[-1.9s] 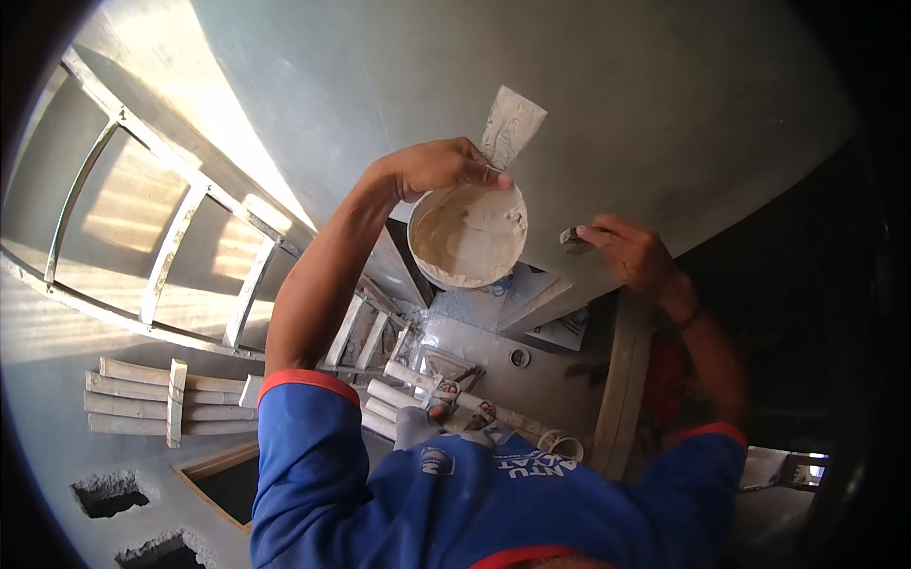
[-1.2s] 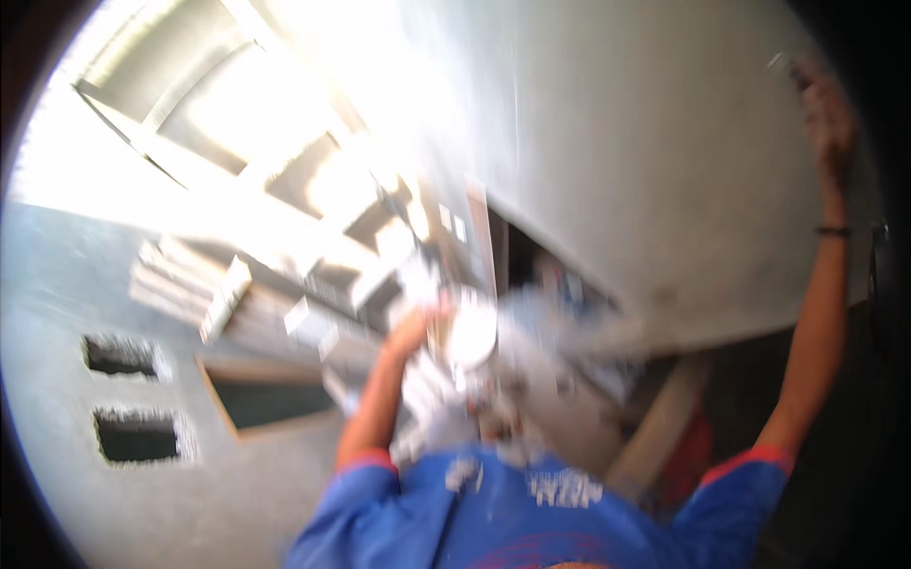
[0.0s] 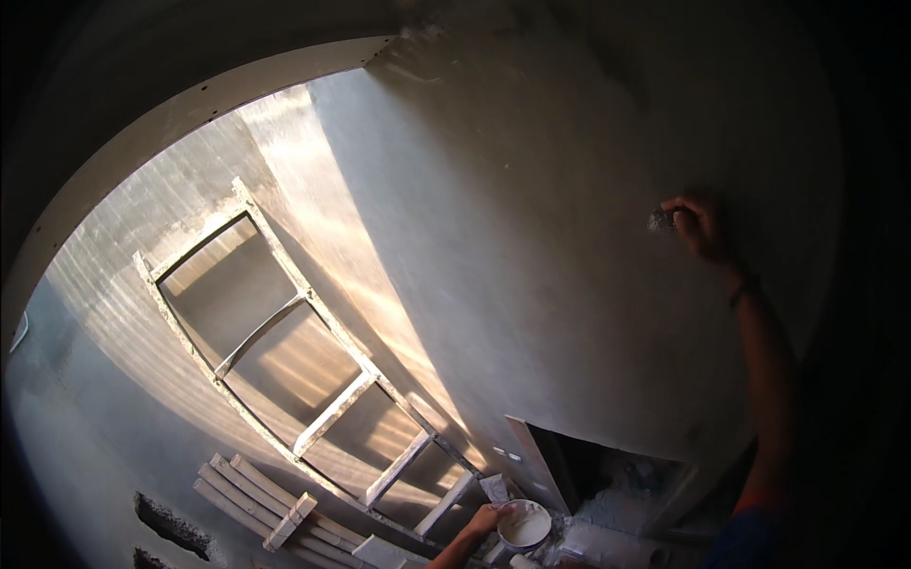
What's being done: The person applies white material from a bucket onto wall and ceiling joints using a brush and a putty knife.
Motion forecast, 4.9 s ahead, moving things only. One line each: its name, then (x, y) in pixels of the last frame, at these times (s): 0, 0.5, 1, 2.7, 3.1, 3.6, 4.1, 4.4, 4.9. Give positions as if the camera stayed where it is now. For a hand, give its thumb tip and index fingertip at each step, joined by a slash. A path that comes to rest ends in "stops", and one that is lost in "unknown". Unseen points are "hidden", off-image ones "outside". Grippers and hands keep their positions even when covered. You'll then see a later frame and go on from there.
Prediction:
small white tub of plaster: (524, 526) (506, 536) (559, 564) outside outside (641, 530) (638, 332) (599, 245) (618, 256)
plaster-coated putty knife: (497, 492) (485, 503) (559, 521) outside (603, 566) (649, 492) (654, 243) (595, 165) (616, 174)
small gray scraper blade: (660, 219) (644, 207) outside hidden hidden hidden hidden (803, 275) (467, 7)
paintbrush with red-tipped handle: hidden hidden hidden outside outside outside (801, 507) (772, 167) outside
left hand: (514, 506)/(517, 512) (505, 515)/(509, 519) (568, 541)/(567, 543) outside outside (653, 514)/(655, 509) (658, 301)/(666, 300) (608, 199)/(632, 199) (622, 215)/(652, 216)
right hand: (683, 216)/(673, 209) (662, 207)/(655, 194) outside outside outside unknown

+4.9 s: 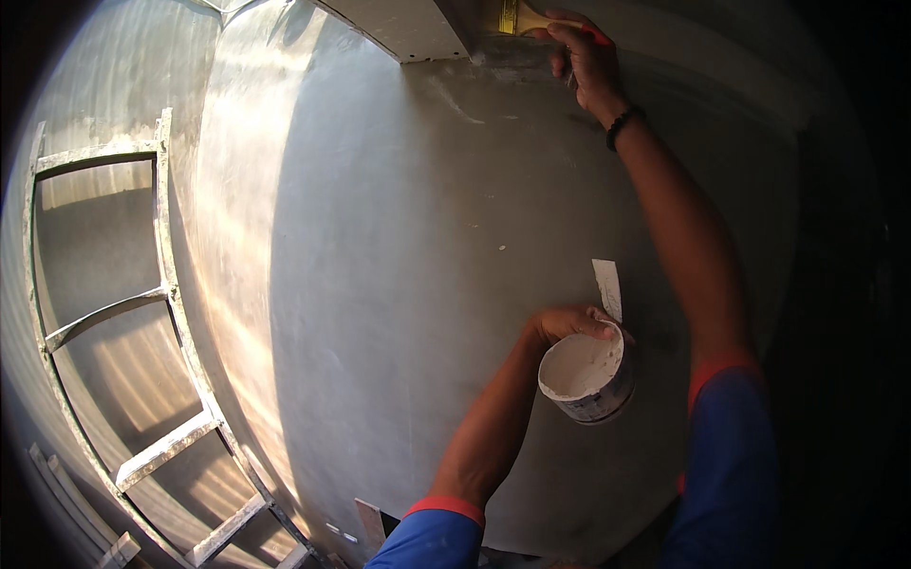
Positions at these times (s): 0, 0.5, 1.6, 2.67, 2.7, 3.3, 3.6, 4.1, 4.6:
small gray scraper blade: (572, 77) hidden hidden hidden hidden hidden hidden (547, 46) hidden
paintbrush with red-tipped handle: (530, 18) (572, 23) (524, 34) (541, 10) outside (531, 27) outside outside (602, 37)
right hand: (560, 25)/(553, 16) (559, 39)/(563, 28) (515, 37)/(518, 30) outside outside (538, 24)/(539, 21) outside outside (582, 41)/(585, 36)

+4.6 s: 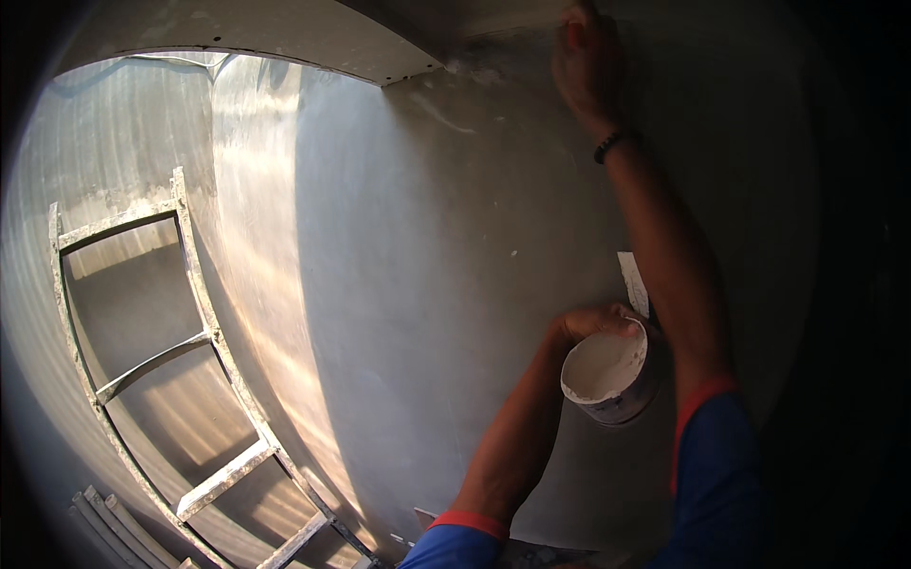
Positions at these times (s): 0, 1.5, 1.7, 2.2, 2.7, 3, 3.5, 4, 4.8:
small white tub of plaster: (611, 371) (554, 337) (557, 336) (630, 551) outside outside outside outside outside
plaster-coated putty knife: (635, 287) (577, 326) (592, 372) (619, 488) outside outside outside hidden hidden
left hand: (636, 335)/(651, 339) (579, 302)/(586, 313) (585, 298)/(589, 311) (618, 513)/(608, 506) outside outside outside outside outside

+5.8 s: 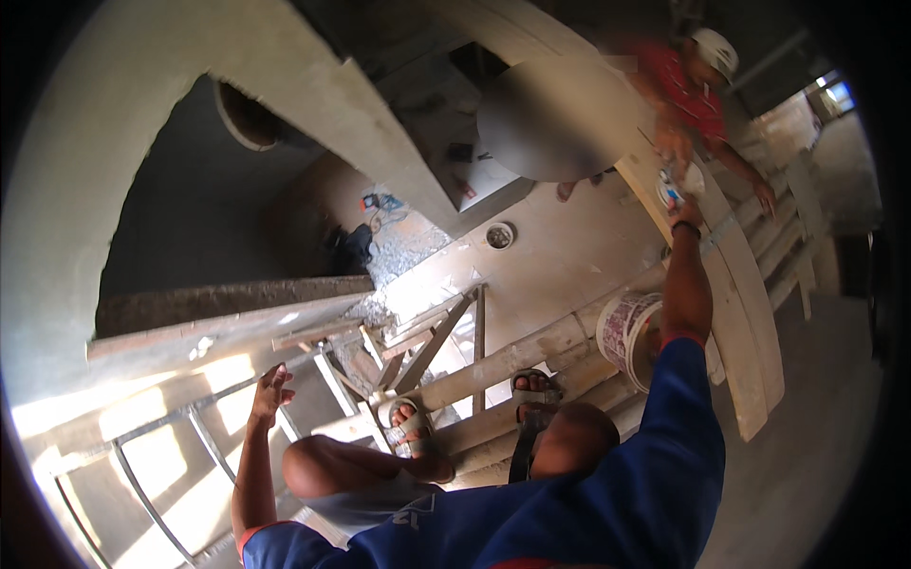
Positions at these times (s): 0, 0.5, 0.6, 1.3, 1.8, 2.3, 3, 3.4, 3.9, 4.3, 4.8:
small white tub of plaster: (680, 185) (664, 144) (675, 132) hidden hidden hidden hidden hidden hidden hidden hidden
left hand: (281, 366)/(282, 365) (274, 372)/(264, 349) (286, 389)/(291, 351) unknown
right hand: (671, 196)/(686, 193) (661, 167)/(660, 157) (569, 176)/(565, 145) unknown

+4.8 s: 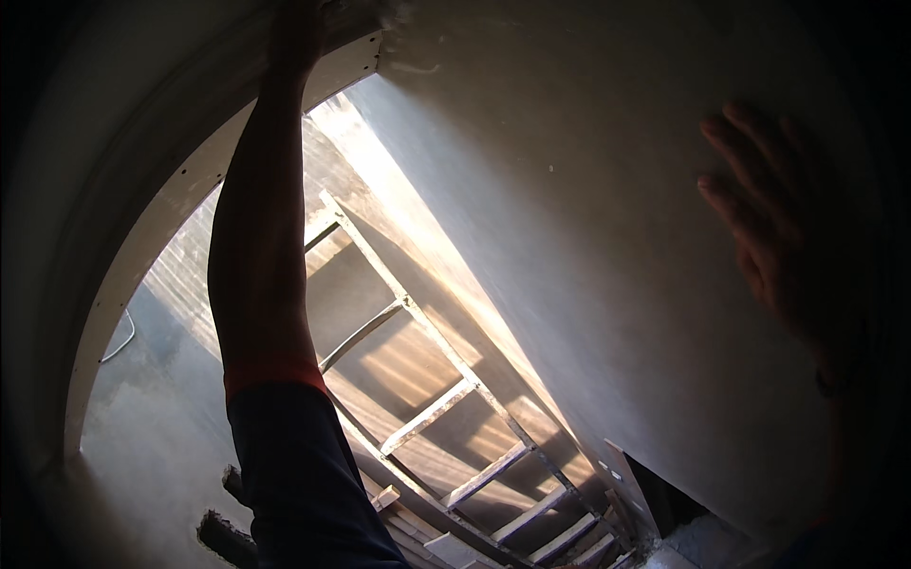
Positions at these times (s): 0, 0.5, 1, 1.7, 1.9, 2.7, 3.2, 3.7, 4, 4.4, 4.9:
small gray scraper blade: hidden hidden (280, 28) (336, 3) (327, 4) (290, 11) (324, 2) (315, 7) (345, 3) (324, 7) (318, 13)
left hand: outside outside (288, 25)/(287, 17) (339, 1)/outside (333, 1)/outside (290, 15)/(293, 8) (329, 3)/(325, 2) (308, 16)/(310, 3) outside (319, 18)/(327, 2) (323, 17)/(323, 3)

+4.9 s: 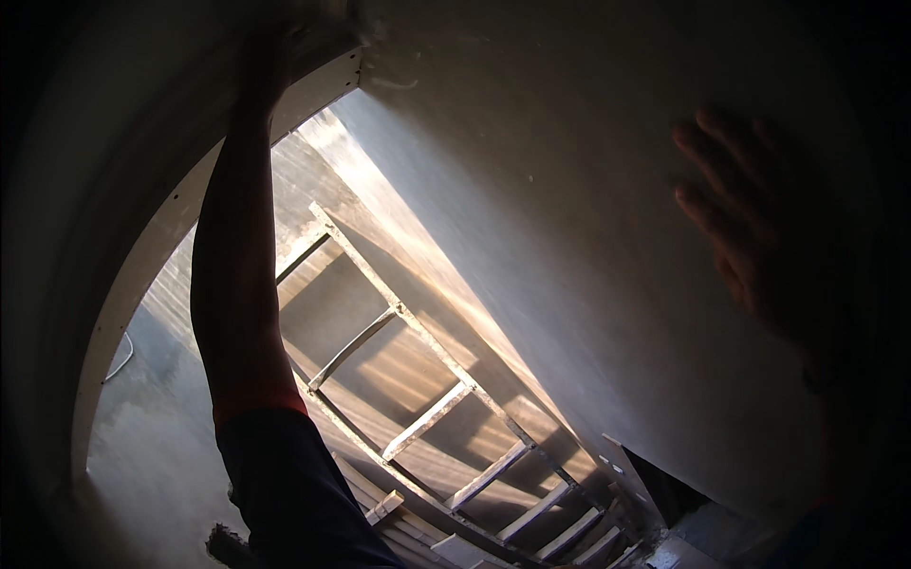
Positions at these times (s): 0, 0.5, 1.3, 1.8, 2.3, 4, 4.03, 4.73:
small gray scraper blade: (292, 34) (309, 19) (308, 27) (298, 29) (311, 27) (307, 27) (311, 23) (294, 38)
left hand: (297, 38)/(297, 24) (293, 37)/(295, 22) (303, 32)/(305, 18) (299, 28)/(303, 16) (312, 25)/(317, 20) (305, 34)/(304, 24) (309, 32)/(308, 21) (283, 51)/(296, 29)

